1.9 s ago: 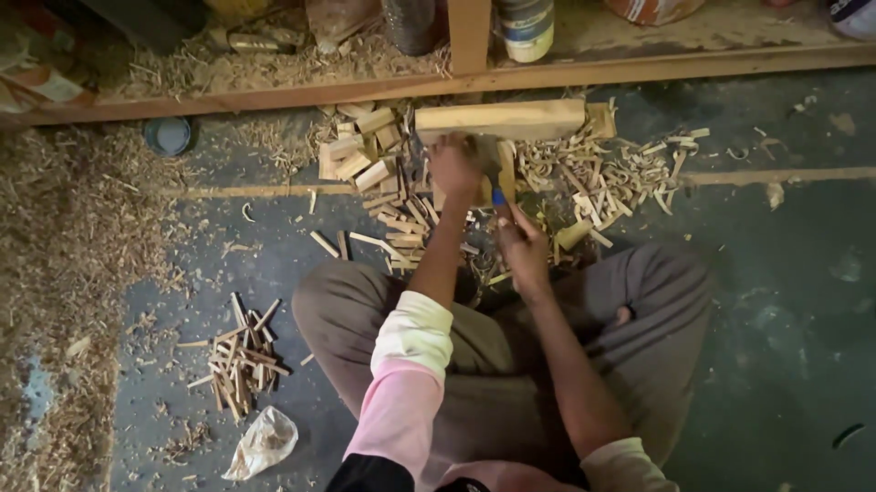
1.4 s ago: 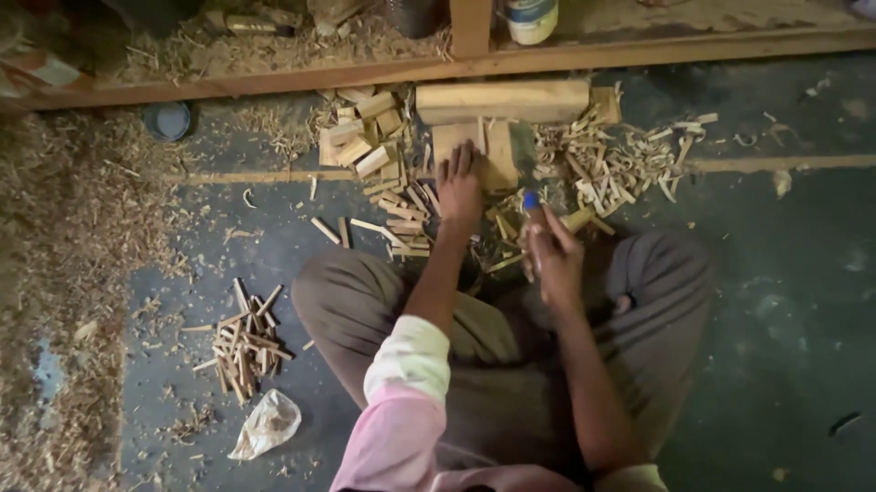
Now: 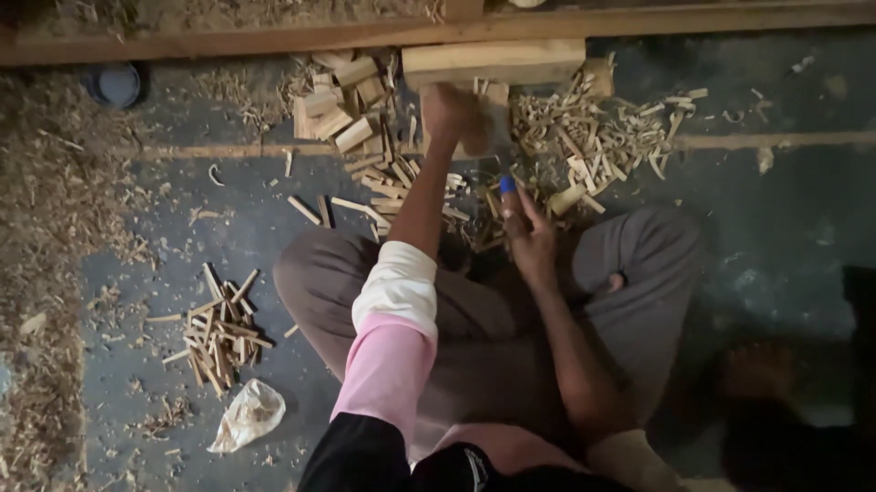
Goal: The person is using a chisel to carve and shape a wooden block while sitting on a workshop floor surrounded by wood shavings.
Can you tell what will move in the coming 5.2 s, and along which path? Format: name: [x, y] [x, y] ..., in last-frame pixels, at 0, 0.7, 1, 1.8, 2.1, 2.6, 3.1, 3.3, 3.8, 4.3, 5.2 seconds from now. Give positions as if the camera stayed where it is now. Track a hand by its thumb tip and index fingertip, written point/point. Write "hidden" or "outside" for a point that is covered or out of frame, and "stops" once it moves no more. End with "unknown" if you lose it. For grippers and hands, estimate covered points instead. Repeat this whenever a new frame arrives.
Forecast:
chisel with blue collar: [506, 184] [501, 190] [492, 189] [516, 175] [500, 174] [501, 185] [498, 191] [495, 185] [483, 190] [491, 190] [498, 184]
thin wooden stick: [478, 90] [485, 105] [482, 99] [474, 86] [504, 79] [486, 147] [359, 161] hidden hidden hidden hidden
left hand: [471, 95]/[458, 99] [469, 117]/[444, 108] [475, 126]/[441, 113] [467, 94]/[458, 84] [490, 76]/[497, 48] [484, 154]/[488, 137] [367, 180]/[357, 163] [188, 322]/[160, 311] [225, 226]/[217, 210] [391, 188]/[393, 181] [464, 106]/[463, 101]
right hand: [508, 210]/[517, 187] [500, 212]/[511, 189] [495, 198]/[505, 178] [518, 198]/[525, 173] [504, 199]/[516, 172] [501, 219]/[514, 188] [496, 223]/[508, 191] [496, 214]/[506, 188] [481, 216]/[492, 192] [489, 213]/[503, 192] [496, 208]/[506, 187]

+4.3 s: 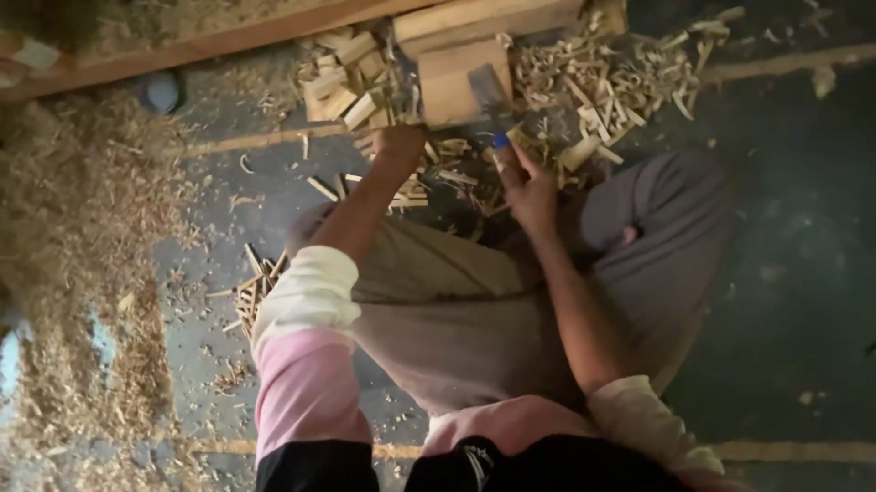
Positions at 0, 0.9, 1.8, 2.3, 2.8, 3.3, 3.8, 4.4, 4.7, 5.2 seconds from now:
chisel with blue collar: [500, 139] [505, 132] [500, 134] [495, 147] [488, 149] [487, 153] [494, 122] [520, 150] stops
left hand: [410, 155]/[412, 147] [466, 57]/[466, 51] [457, 55]/[454, 58] [455, 48]/[446, 51] [460, 44]/[448, 53] [474, 88]/[441, 63] [465, 76]/[428, 68] [456, 75]/[453, 60] [466, 67]/[463, 65] [472, 62]/[466, 65]
right hand: [499, 164]/[514, 140] [504, 157]/[515, 134] [503, 162]/[513, 138] [498, 177]/[511, 150] [488, 177]/[504, 153] [486, 179]/[500, 155] [487, 140]/[493, 163] [518, 173]/[526, 152] stops

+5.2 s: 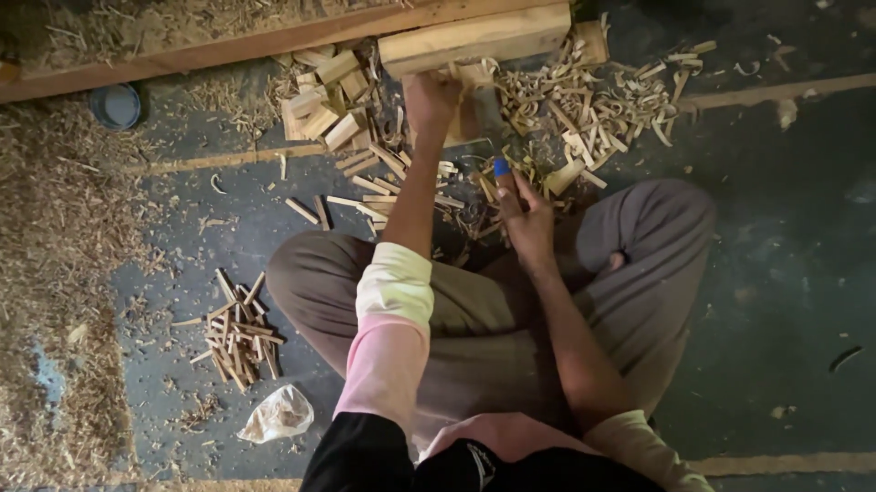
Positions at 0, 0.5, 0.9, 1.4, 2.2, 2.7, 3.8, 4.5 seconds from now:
chisel with blue collar: [501, 167] [501, 167] [493, 170] [492, 175] [512, 140] [509, 162] [492, 165] [487, 178]
thin wooden stick: [453, 72] [453, 73] [455, 71] [466, 81] [466, 81] [457, 90] [448, 78] [453, 79]
left hand: [453, 79]/[446, 81] [458, 85]/[448, 90] [453, 70]/[442, 81] [460, 100]/[430, 83] [450, 94]/[421, 86] [456, 92]/[451, 95] [445, 86]/[437, 85] [449, 79]/[439, 83]
right hand: [501, 192]/[510, 167] [501, 192]/[512, 167] [496, 195]/[506, 173] [493, 202]/[505, 174] [514, 163]/[517, 146] [511, 182]/[509, 170] [495, 189]/[504, 166] [487, 203]/[500, 179]

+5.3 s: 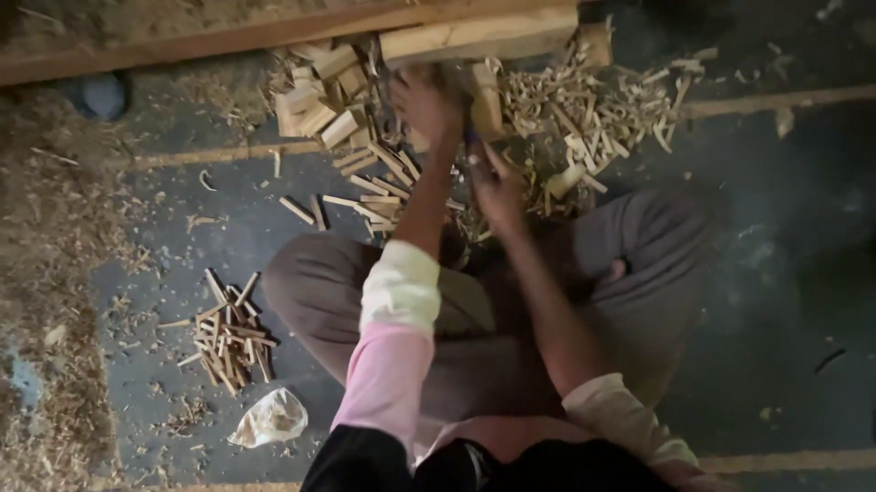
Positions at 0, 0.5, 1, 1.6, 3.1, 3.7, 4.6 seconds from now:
chisel with blue collar: [471, 137] [507, 156] [505, 153] [491, 161] [515, 156] [538, 141] [490, 151]
thin wooden stick: [451, 67] [453, 68] hidden hidden [450, 66] [465, 73] [474, 100]
left hand: [448, 76]/[410, 69] [433, 98]/[450, 79] [440, 77]/[432, 76] [449, 60]/[440, 57] [453, 77]/[436, 73] [454, 85]/[445, 50] [464, 95]/[459, 83]
right hand: [472, 158]/[484, 140] [510, 179]/[515, 159] [508, 176]/[512, 156] [495, 185]/[497, 166] [512, 178]/[521, 157] [529, 158]/[535, 145] [492, 178]/[502, 151]

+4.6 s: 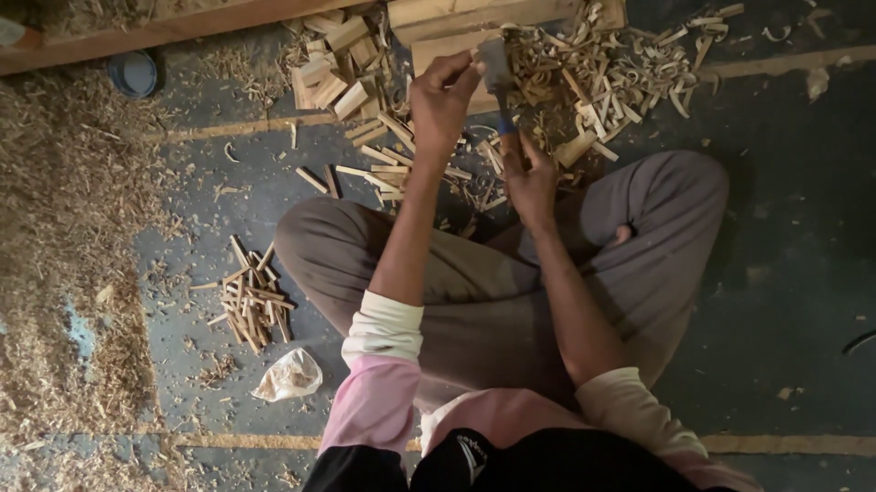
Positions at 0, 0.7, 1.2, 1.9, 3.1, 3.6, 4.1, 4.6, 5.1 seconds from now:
chisel with blue collar: [506, 124] [504, 131] [503, 131] [501, 139] [531, 129] [505, 138] stops
thin wooden stick: [478, 61] [463, 64] [456, 46] hidden hidden [467, 42] [475, 90] [470, 103] [452, 106]
left hand: [478, 65]/[473, 54] [466, 68]/[455, 48] [455, 57]/[452, 50] [455, 33]/[457, 55] [466, 54]/[454, 45] [466, 49]/[460, 46] [471, 101]/[465, 90] [460, 104]/[462, 86] [444, 109]/[452, 101]
right hand: [507, 153]/[519, 125] [502, 153]/[519, 130] [503, 151]/[514, 132] [501, 162]/[506, 142] [528, 149]/[541, 132] [499, 160]/[516, 135] [506, 158]/[512, 139] [508, 153]/[517, 136] [503, 152]/[505, 138]

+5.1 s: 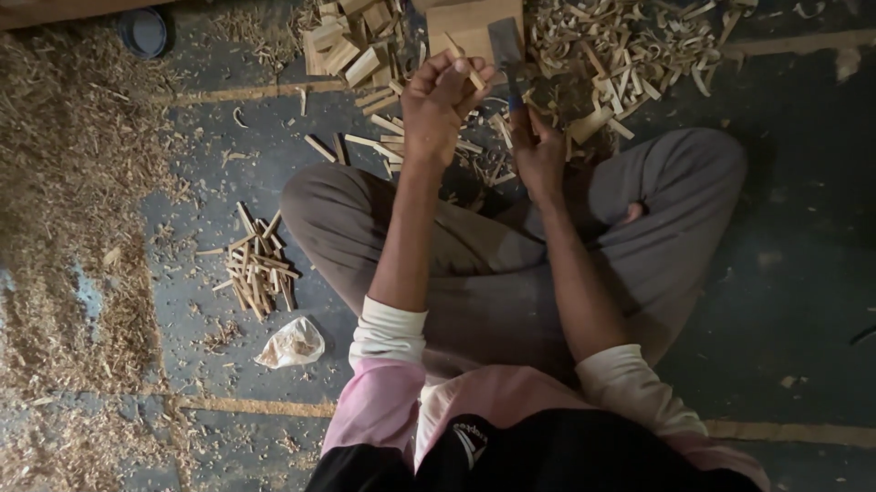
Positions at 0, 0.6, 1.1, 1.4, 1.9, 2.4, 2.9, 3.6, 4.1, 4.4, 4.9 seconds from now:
thin wooden stick: hidden hidden hidden hidden hidden hidden hidden [463, 25] [476, 11] [486, 0] [499, 15]
left hand: [456, 64]/[464, 57] [260, 150]/[259, 143] [378, 153]/[384, 133] [369, 158]/[367, 134] [399, 146]/[396, 129] [407, 155]/[399, 143] [457, 45]/[438, 42] [459, 37]/[449, 35] [467, 11]/[458, 19] [482, 2]/[473, 15] [480, 43]/[448, 32]

